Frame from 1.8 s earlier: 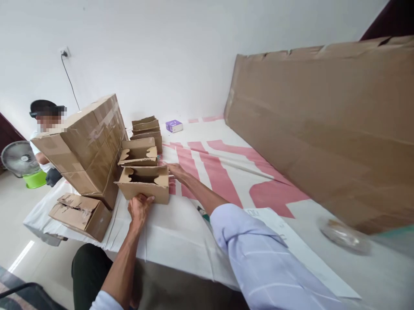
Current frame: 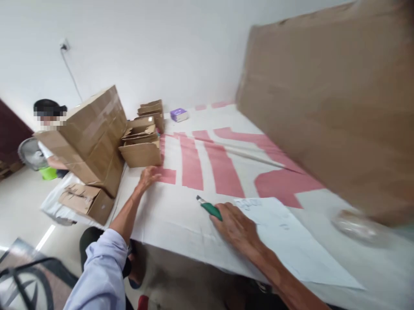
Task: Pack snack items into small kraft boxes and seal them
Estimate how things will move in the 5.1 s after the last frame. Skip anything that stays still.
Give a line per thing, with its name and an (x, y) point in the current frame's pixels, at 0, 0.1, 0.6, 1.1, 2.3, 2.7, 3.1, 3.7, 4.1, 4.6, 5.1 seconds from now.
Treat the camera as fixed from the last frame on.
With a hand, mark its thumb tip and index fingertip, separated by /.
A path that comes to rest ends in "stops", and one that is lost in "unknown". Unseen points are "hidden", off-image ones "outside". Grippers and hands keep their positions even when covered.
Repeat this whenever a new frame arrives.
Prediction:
small kraft box: (87, 202) (87, 202) (89, 205) (118, 218) (160, 222) (174, 218) (166, 214) (158, 208) (161, 208) (163, 206) (165, 205)
small white sticker: hidden hidden hidden hidden hidden (134, 242) (132, 236) (145, 228) (144, 231) (147, 230) (151, 227)
right hand: (214, 215)/(213, 212) (214, 216)/(213, 214) (212, 216)/(212, 214) (212, 214)/(212, 210) (185, 224)/(181, 211) (208, 217)/(199, 212) (200, 215)/(195, 213) (143, 224)/(144, 230) (146, 224)/(150, 232) (149, 230)/(153, 237) (153, 226)/(156, 233)

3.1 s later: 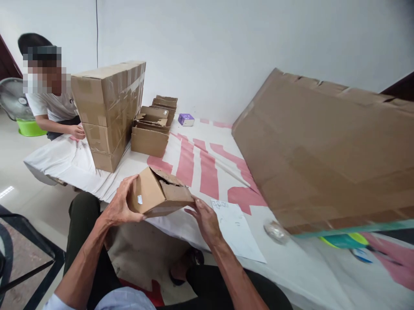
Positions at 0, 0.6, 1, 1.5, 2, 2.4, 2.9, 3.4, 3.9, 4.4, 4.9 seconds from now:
small kraft box: (160, 193) (158, 186) (161, 186) (164, 185) (167, 185) (167, 185) (161, 184) (146, 180) (147, 182) (151, 186) (149, 190)
small white sticker: (140, 200) (153, 196) (156, 196) (159, 196) (162, 195) (162, 194) (207, 165) (252, 201) (235, 194) hidden hidden
left hand: (145, 217)/(139, 175) (157, 214)/(150, 172) (162, 215)/(154, 173) (163, 214)/(158, 173) (165, 213)/(161, 173) (164, 213)/(160, 173) (154, 201)/(152, 165) (136, 194)/(128, 162) (138, 195)/(130, 163) (134, 198)/(127, 168) (129, 203)/(123, 174)
right hand: (197, 197)/(190, 196) (160, 190)/(157, 195) (161, 191)/(161, 198) (162, 196)/(163, 202) (165, 194)/(165, 201) (163, 192)/(164, 198) (209, 168)/(209, 176) (250, 199)/(253, 209) (239, 197)/(235, 199) (234, 204)/(229, 208) (200, 204)/(201, 202)

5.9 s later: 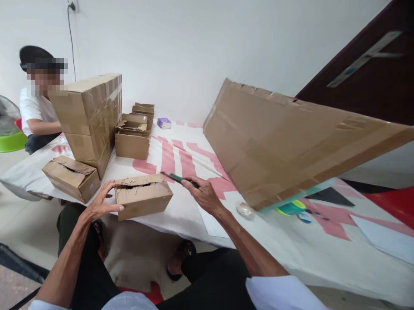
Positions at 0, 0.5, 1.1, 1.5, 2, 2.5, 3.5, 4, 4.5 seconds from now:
green utility knife: (182, 180) (144, 182) (168, 171) (180, 198) hidden hidden (185, 209) stops
red snack bag: hidden hidden hidden hidden hidden (146, 199) (151, 174) (142, 152) (148, 150)
left hand: (122, 207)/(121, 185) (122, 207)/(122, 184) (121, 203)/(121, 181) (122, 203)/(120, 175) (122, 206)/(121, 171) (126, 215)/(123, 175) (126, 199)/(120, 169) (135, 164)/(131, 160) (139, 156)/(136, 151)
right hand: (182, 182)/(179, 183) (144, 182)/(146, 183) (166, 173)/(172, 174) (180, 195)/(178, 193) (157, 195)/(156, 191) (157, 210)/(155, 213) (159, 169)/(166, 178) (175, 156)/(161, 155) (165, 145)/(160, 147)

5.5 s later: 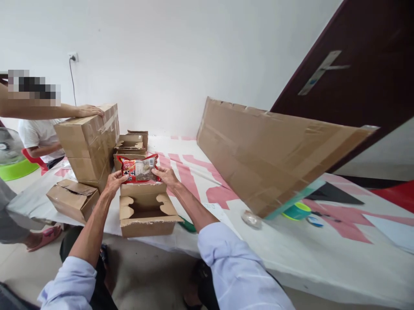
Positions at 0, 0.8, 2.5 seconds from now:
red snack bag: (139, 169) (140, 157) (142, 180)
left hand: (131, 175)/(130, 172) (129, 164)/(128, 160) (129, 190)/(126, 192)
right hand: (150, 171)/(152, 172) (156, 158)/(156, 158) (156, 187)/(160, 185)

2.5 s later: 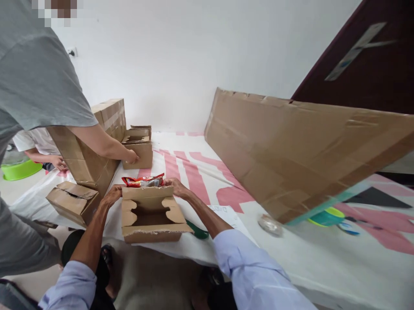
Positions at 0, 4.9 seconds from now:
small kraft box: (73, 202) (82, 201)
left hand: (131, 193)/(128, 195) (70, 189)/(63, 194)
right hand: (160, 190)/(165, 187) (193, 219)/(191, 215)

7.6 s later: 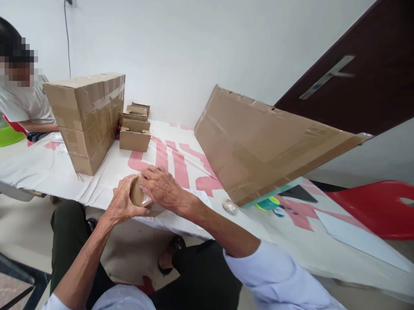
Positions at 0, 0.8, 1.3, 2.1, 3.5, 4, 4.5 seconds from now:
small kraft box: (145, 195) (149, 196) (149, 197) (140, 189) (136, 194) (134, 197) (135, 199)
green utility knife: (178, 197) (178, 197) (178, 197) (178, 197) (178, 197) (172, 196) (172, 187)
small white sticker: (142, 187) (144, 186) (143, 188) (203, 188) hidden hidden hidden
left hand: (147, 212)/(140, 178) (149, 211)/(143, 179) (148, 210)/(143, 179) (124, 203)/(117, 174) (119, 208)/(110, 181) (116, 206)/(111, 193) (117, 207)/(114, 185)
right hand: (141, 186)/(141, 188) (143, 184)/(142, 186) (141, 184)/(144, 189) (205, 189)/(206, 191) (191, 196)/(189, 200) (169, 204)/(172, 203) (177, 193)/(173, 188)

